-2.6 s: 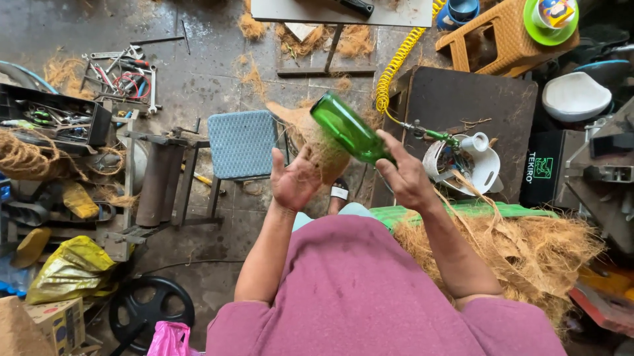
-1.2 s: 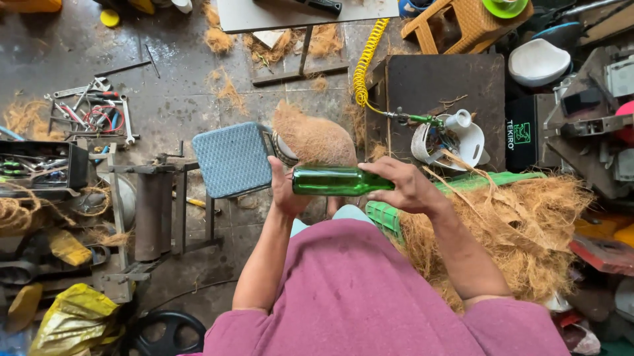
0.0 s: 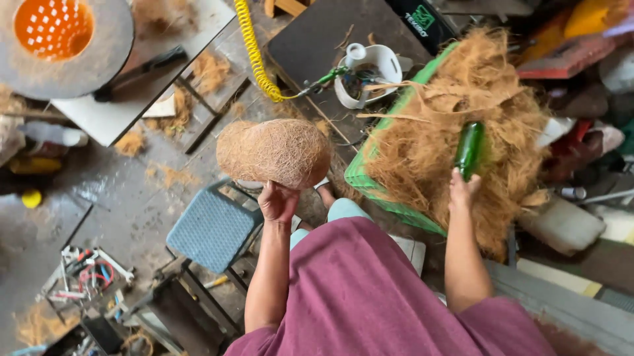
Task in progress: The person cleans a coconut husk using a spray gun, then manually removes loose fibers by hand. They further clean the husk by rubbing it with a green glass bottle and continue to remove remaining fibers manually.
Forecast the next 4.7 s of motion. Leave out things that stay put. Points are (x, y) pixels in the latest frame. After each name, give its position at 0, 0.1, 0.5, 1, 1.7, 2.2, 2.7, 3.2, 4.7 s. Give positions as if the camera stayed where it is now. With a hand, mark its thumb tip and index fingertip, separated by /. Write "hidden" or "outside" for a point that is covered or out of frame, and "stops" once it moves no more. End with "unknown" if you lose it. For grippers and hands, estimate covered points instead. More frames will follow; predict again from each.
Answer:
green glass bottle: (468, 150) (457, 160) (450, 158) (449, 155) (449, 155) (449, 155) (449, 155) (449, 155) hidden
cap-shaped coconut fiber husk: (275, 153) (284, 149) (308, 144) (330, 137) (384, 139) (453, 156) (500, 185) (498, 187) (545, 243)
left hand: (270, 181)/(271, 161) (281, 176)/(282, 156) (291, 169)/(296, 151) (303, 145)/(288, 134) (355, 152)/(348, 133) (468, 192)/(437, 130) (500, 198)/(521, 156) (480, 193)/(514, 161) outside
right hand: (456, 167)/(470, 172) (443, 178)/(463, 180) (434, 177)/(455, 174) (364, 144)/(364, 120) (401, 167)/(423, 144) (466, 189)/(482, 177) (505, 220)/(512, 215) (462, 244)/(470, 243) outside

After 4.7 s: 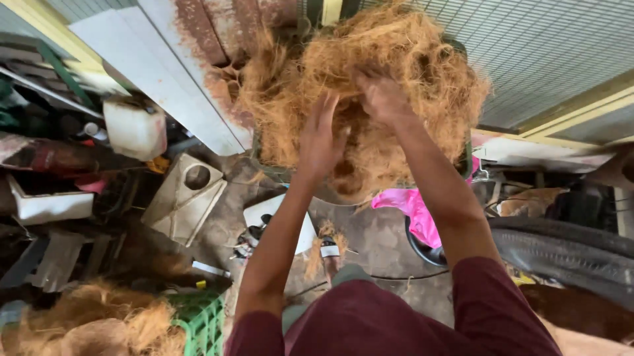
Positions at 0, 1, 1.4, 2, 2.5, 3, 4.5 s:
tuft of loose coconut fibers: hidden (449, 66) (420, 64) (394, 66) (401, 67) (397, 70) hidden
left hand: (346, 125)/(336, 95) (364, 95)/(366, 49) (403, 80)/(396, 72) (387, 72)/(382, 69) (387, 78)/(375, 65) (371, 83)/(359, 66) (354, 103)/(338, 94)
right hand: (366, 92)/(347, 71) (478, 62)/(467, 54) (447, 58)/(453, 24) (399, 86)/(406, 71) (398, 88)/(410, 63) (401, 86)/(411, 60) (471, 32)/(467, 31)

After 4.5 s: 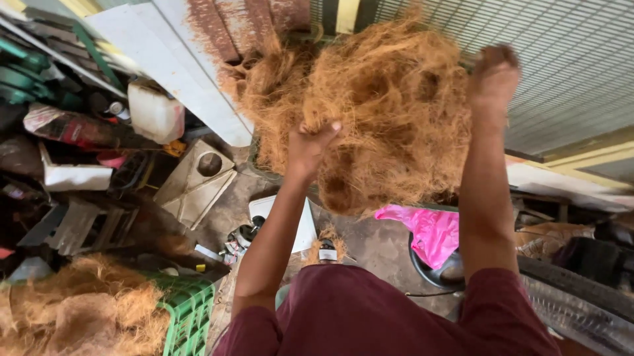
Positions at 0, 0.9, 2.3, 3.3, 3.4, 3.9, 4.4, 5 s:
cap-shaped coconut fiber husk: (85, 322) (85, 322) (85, 322) (85, 322) (85, 322) (85, 322) (85, 322) (95, 332)
tuft of loose coconut fibers: hidden (177, 214) outside outside outside (81, 354) outside outside
left hand: (341, 125)/(331, 112) (190, 226)/(179, 219) outside (89, 354)/outside (89, 354)/outside (91, 348)/outside (91, 346)/outside outside
right hand: (485, 58)/(480, 56) (168, 233)/(173, 223) (90, 349)/(90, 342) outside (69, 354)/outside (77, 352)/(80, 343) (79, 353)/(75, 343) (53, 353)/(42, 343)

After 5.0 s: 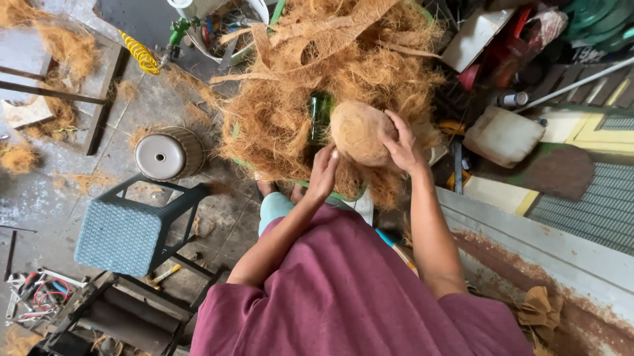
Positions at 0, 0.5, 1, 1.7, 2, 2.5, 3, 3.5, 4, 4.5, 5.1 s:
cap-shaped coconut fiber husk: (363, 134) (372, 145) (338, 137) (333, 132) (331, 143) (288, 147) (160, 192) (102, 222) (114, 212) (116, 123) (31, 54)
tuft of loose coconut fibers: (361, 132) (396, 128) (372, 115) (369, 123) (352, 136) (293, 140) (150, 181) (88, 214) (103, 204) (121, 115) (34, 39)
left hand: (337, 153)/(334, 140) (349, 160)/(344, 142) (325, 148)/(330, 153) (321, 156)/(323, 158) (313, 161)/(324, 150) (255, 173)/(260, 140) (120, 193)/(112, 170) (74, 251)/(48, 220) (74, 234)/(70, 205) (95, 151)/(103, 125) (28, 89)/(25, 62)
right hand: (379, 133)/(386, 112) (425, 128)/(409, 109) (368, 144)/(375, 105) (411, 117)/(399, 103) (344, 165)/(332, 112) (295, 168)/(262, 107) (141, 160)/(135, 135) (100, 180)/(96, 169) (92, 165)/(93, 158) (121, 47)/(126, 58) (188, 36)/(206, 43)

